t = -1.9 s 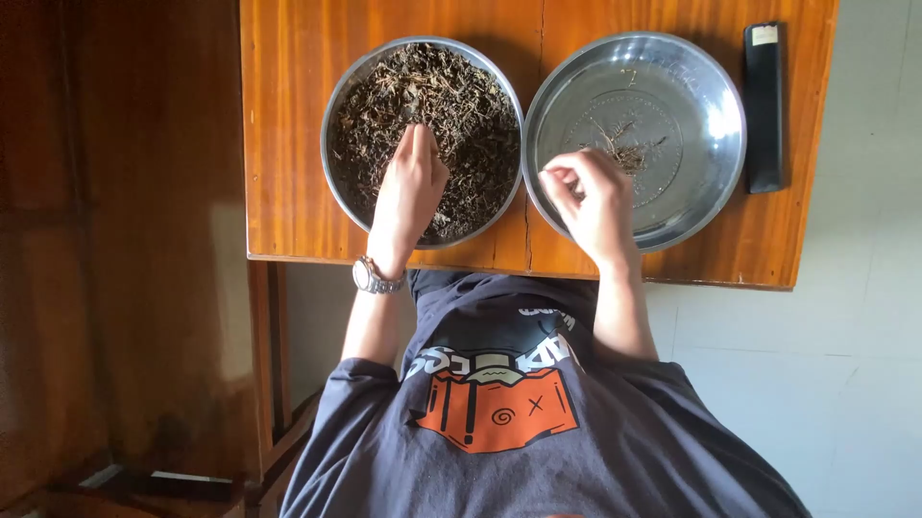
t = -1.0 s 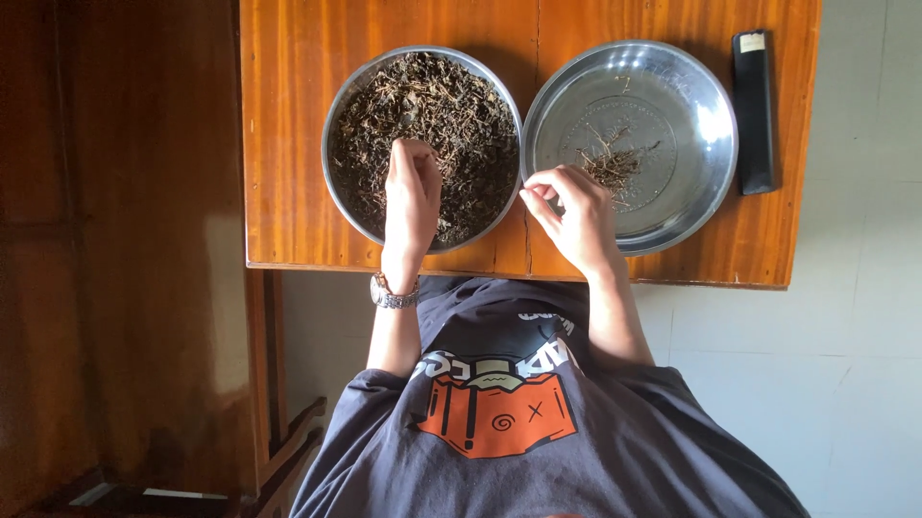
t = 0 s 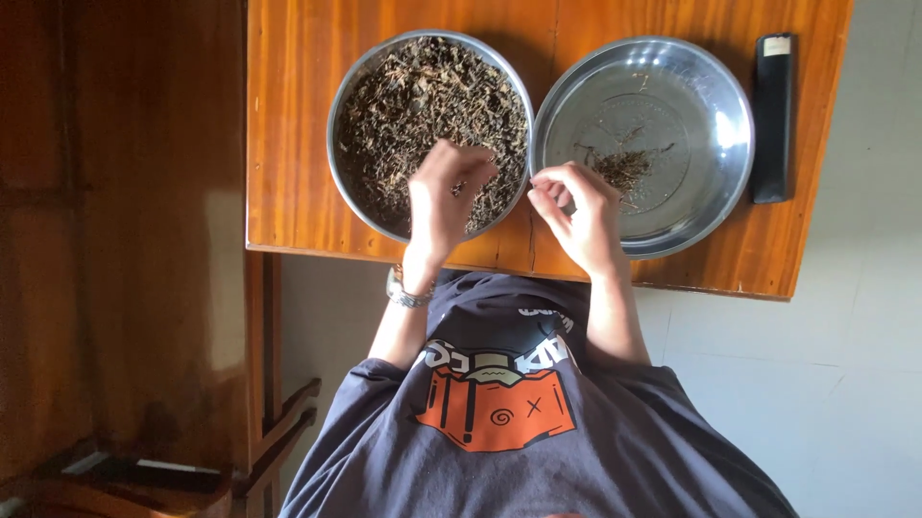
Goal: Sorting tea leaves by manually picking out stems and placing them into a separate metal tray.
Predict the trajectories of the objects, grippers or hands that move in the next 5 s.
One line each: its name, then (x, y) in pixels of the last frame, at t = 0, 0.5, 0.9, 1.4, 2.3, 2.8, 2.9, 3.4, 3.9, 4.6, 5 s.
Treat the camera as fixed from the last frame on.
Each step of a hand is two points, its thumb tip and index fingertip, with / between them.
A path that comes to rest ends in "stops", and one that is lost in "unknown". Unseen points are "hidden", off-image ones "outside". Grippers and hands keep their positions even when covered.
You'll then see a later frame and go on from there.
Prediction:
thin brown tea stem: (490, 158) (563, 174) (602, 167) hidden hidden hidden hidden hidden hidden hidden hidden
left hand: (491, 166)/(489, 154) (549, 191)/(561, 185) (457, 140)/(451, 131) (436, 175)/(428, 165) (439, 164)/(429, 161) (438, 189)/(420, 173) (430, 183)/(421, 172) (423, 175)/(418, 167) (373, 124)/(379, 123) (390, 129)/(391, 117) (408, 141)/(395, 137)
right hand: (529, 188)/(533, 182) (558, 182)/(561, 185) (613, 165)/(614, 165) (612, 159)/(615, 150) (588, 170)/(589, 162) (579, 166)/(581, 160) (571, 170)/(573, 164) (575, 157)/(574, 150) (580, 141)/(580, 137) (574, 142)/(576, 135) (537, 164)/(537, 155)

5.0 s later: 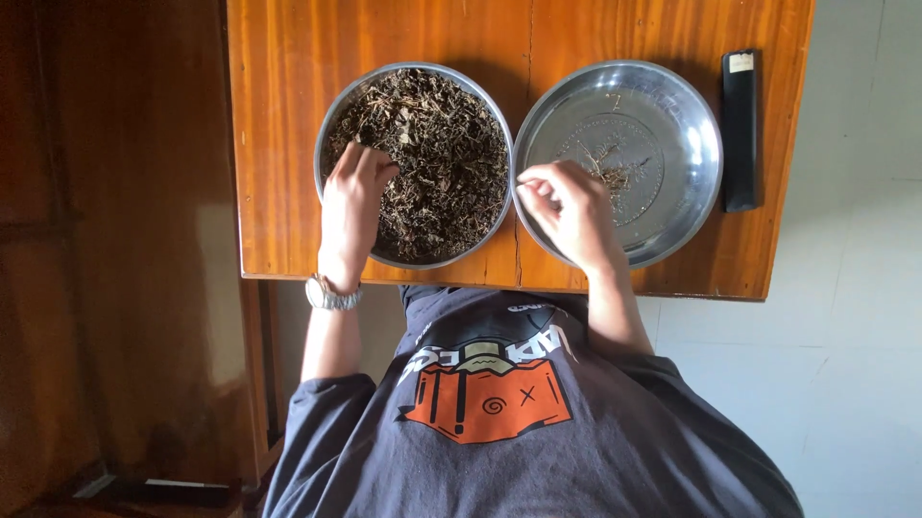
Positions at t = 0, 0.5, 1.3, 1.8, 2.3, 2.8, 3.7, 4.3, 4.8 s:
short dark tea stem: (393, 167) (436, 209) (471, 217) (553, 216) (593, 203) hidden hidden hidden hidden
left hand: (399, 168)/(385, 165) (436, 210)/(426, 210) (474, 231)/(459, 229) (551, 237)/(540, 232) (579, 214)/(584, 210) (366, 145)/(395, 127) (365, 122)/(373, 98) (397, 112)/(402, 106) (406, 108)/(408, 100)
right hand: (525, 188)/(525, 179) (449, 206)/(445, 185) (467, 225)/(476, 220) (540, 234)/(552, 235) (586, 213)/(596, 218) (605, 191)/(617, 180) (575, 188)/(580, 180) stops

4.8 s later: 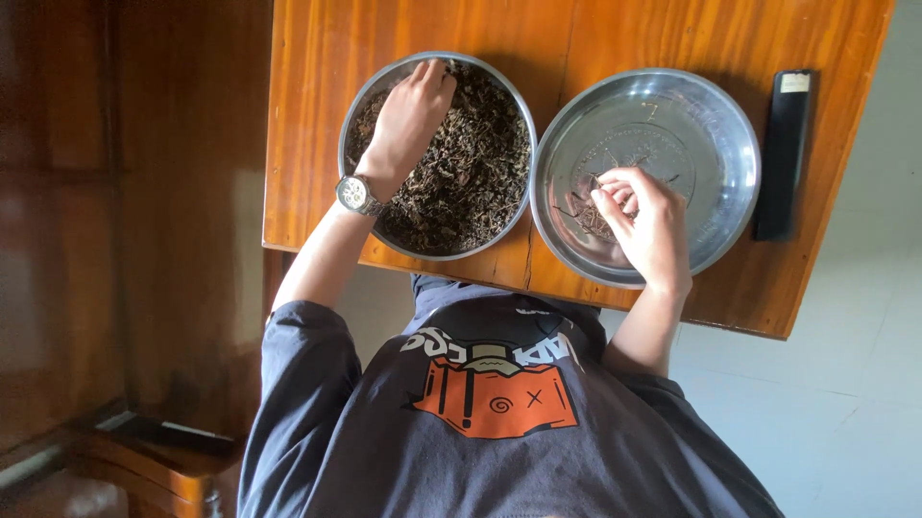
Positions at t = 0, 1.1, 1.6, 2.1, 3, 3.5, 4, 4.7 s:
dried tea sprig with leaves: hidden (465, 184) (460, 188) (469, 188) (458, 178) (480, 193) (462, 185) (488, 203)
left hand: (439, 92)/(441, 84) (460, 192)/(465, 184) (456, 200)/(456, 195) (461, 195)/(464, 191) (450, 187)/(454, 182) (471, 198)/(475, 196) (457, 192)/(462, 190) (477, 203)/(480, 202)
right hand: (597, 193)/(603, 183) (465, 197)/(473, 192) (460, 192)/(464, 193) (472, 193)/(474, 193) (602, 170)/(608, 195) (484, 198)/(484, 191) (538, 187)/(538, 187) (476, 229)/(485, 199)

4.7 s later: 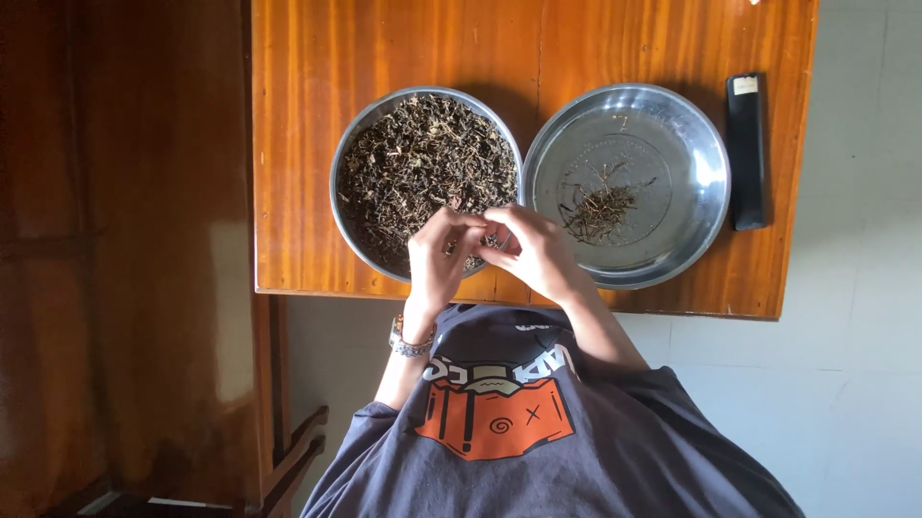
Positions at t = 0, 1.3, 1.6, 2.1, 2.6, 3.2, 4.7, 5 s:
left hand: (477, 225)/(480, 224) (475, 230)/(475, 227) (474, 230)/(474, 227) (473, 225)/(475, 223) (489, 239)/(494, 232) (486, 234)/(488, 226) (437, 208)/(429, 176) (432, 210)/(429, 195)
right hand: (477, 251)/(483, 221) (485, 236)/(486, 231) (507, 233)/(507, 228) (573, 201)/(579, 196) (495, 236)/(500, 232) (615, 202)/(628, 203) (603, 197)/(616, 200) (603, 191)/(605, 191)

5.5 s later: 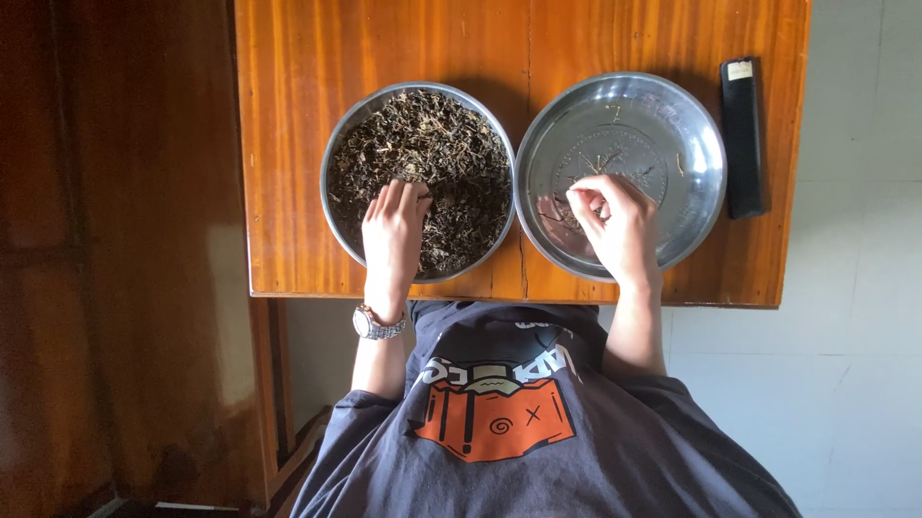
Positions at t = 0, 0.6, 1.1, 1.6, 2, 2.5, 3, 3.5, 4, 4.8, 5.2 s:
dark tea stem with leaf: hidden (433, 193) (494, 224) (505, 223) (509, 219) hidden hidden hidden hidden hidden hidden
reddish-brown tea sprig: hidden hidden hidden hidden hidden hidden hidden hidden hidden (435, 200) (491, 222)
left hand: (433, 199)/(424, 194) (434, 192)/(428, 198) (496, 239)/(490, 240) (499, 240)/(502, 227) (493, 225)/(494, 222) (432, 202)/(435, 181) (427, 198)/(430, 190) (433, 216)/(420, 205) (424, 206)/(421, 206) (434, 201)/(431, 208) (488, 229)/(488, 224)
right hand: (575, 191)/(576, 191) (572, 191)/(573, 189) (489, 235)/(497, 232) (497, 235)/(501, 239) (515, 223)/(517, 222) (590, 187)/(597, 179) (566, 200)/(572, 193) (562, 199)/(568, 193) (553, 203)/(557, 196) (531, 209)/(532, 206) (495, 226)/(495, 221)

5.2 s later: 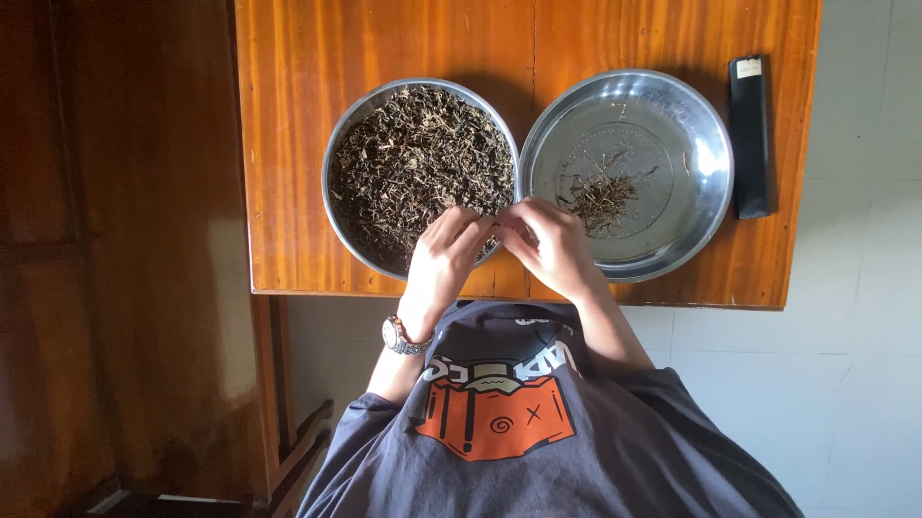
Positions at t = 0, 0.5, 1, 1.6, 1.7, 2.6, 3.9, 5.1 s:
reddish-brown tea sprig: (494, 220) (478, 227) (473, 236) (473, 228) (472, 228) (466, 223) (473, 225) hidden
left hand: (491, 227)/(492, 222) (472, 233)/(475, 228) (465, 236)/(470, 237) (465, 231)/(473, 230) (462, 232)/(472, 229) (459, 228)/(464, 224) (468, 230)/(462, 228) (432, 214)/(429, 211)
right hand: (499, 225)/(498, 219) (482, 233)/(480, 230) (481, 246)/(476, 244) (481, 231)/(479, 225) (480, 233)/(480, 228) (583, 198)/(584, 199) (515, 227)/(515, 223) (593, 189)/(596, 190)

